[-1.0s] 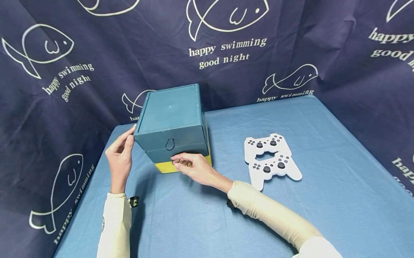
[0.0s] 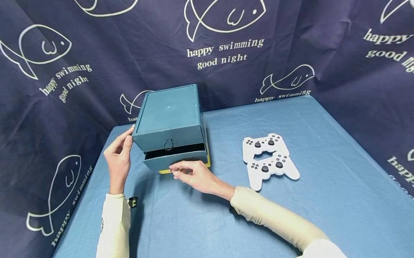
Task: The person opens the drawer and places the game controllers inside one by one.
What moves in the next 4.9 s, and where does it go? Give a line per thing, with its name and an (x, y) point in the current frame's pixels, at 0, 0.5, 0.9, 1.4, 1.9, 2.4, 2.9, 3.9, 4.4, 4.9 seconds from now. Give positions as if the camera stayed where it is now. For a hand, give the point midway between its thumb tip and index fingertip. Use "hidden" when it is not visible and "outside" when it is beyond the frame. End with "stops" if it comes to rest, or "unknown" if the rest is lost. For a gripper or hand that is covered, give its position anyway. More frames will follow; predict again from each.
teal plastic drawer: (175, 160) (175, 165) (175, 171) (174, 182) (174, 191) (173, 194) stops
right hand: (175, 172) (174, 180) (174, 187) (174, 199) (173, 208) (173, 211) (173, 214) (194, 215) (230, 183) (275, 139)

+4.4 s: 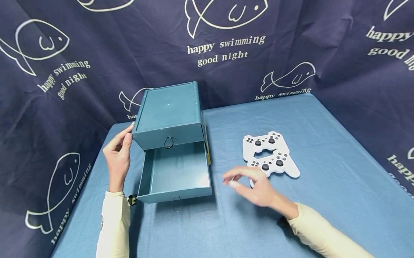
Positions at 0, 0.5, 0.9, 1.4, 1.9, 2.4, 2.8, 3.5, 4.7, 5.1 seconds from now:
white game controller: (265, 142) (265, 142) (265, 142) (265, 142) (265, 142) (264, 141) (264, 141) (264, 141) (264, 135) (263, 133)
right hand: (231, 181) (276, 138) (285, 131) (285, 135) (282, 139) (281, 140) (280, 140) (281, 141) (282, 136) (282, 135)

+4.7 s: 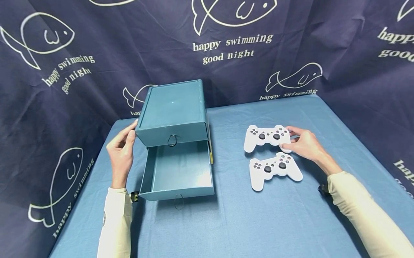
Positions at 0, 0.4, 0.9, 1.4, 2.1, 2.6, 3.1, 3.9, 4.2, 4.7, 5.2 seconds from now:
white game controller: (268, 135) (268, 133) (262, 135) (249, 141) (221, 151) (202, 155) (191, 157) (179, 159) (175, 160) (172, 163) (171, 166)
right hand: (287, 137) (287, 136) (281, 136) (270, 140) (242, 151) (224, 155) (214, 156) (204, 159) (200, 159) (197, 161) (195, 163)

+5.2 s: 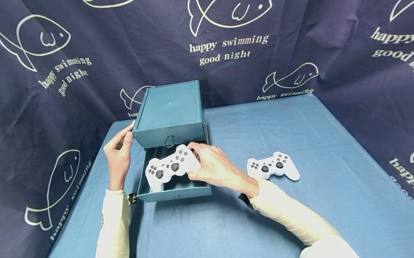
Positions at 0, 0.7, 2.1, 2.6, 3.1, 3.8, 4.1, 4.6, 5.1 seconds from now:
right hand: (192, 164) (191, 164) (192, 164) (189, 166) (187, 191) (183, 217) (181, 216) (178, 215) (175, 216)

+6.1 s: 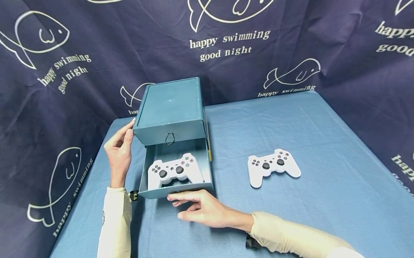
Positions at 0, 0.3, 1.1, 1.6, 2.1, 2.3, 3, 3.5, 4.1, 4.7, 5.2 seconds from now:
teal plastic drawer: (175, 190) (175, 189) (176, 188) (176, 183) (176, 172) (176, 165) (176, 152) (176, 148) stops
right hand: (176, 208) (176, 207) (175, 203) (175, 198) (174, 185) (174, 178) (175, 164) (175, 157) (175, 158) (184, 161) (189, 166)

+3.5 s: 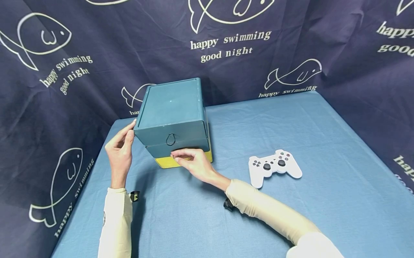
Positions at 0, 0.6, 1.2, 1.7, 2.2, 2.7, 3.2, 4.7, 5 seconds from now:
yellow plastic drawer: (177, 162) (177, 162) (177, 162) (177, 162) (177, 162) (177, 162) (181, 161) (182, 168) (182, 170)
right hand: (176, 158) (176, 158) (185, 162) (190, 167) (186, 167) (185, 167) (184, 166) (183, 174) (183, 175)

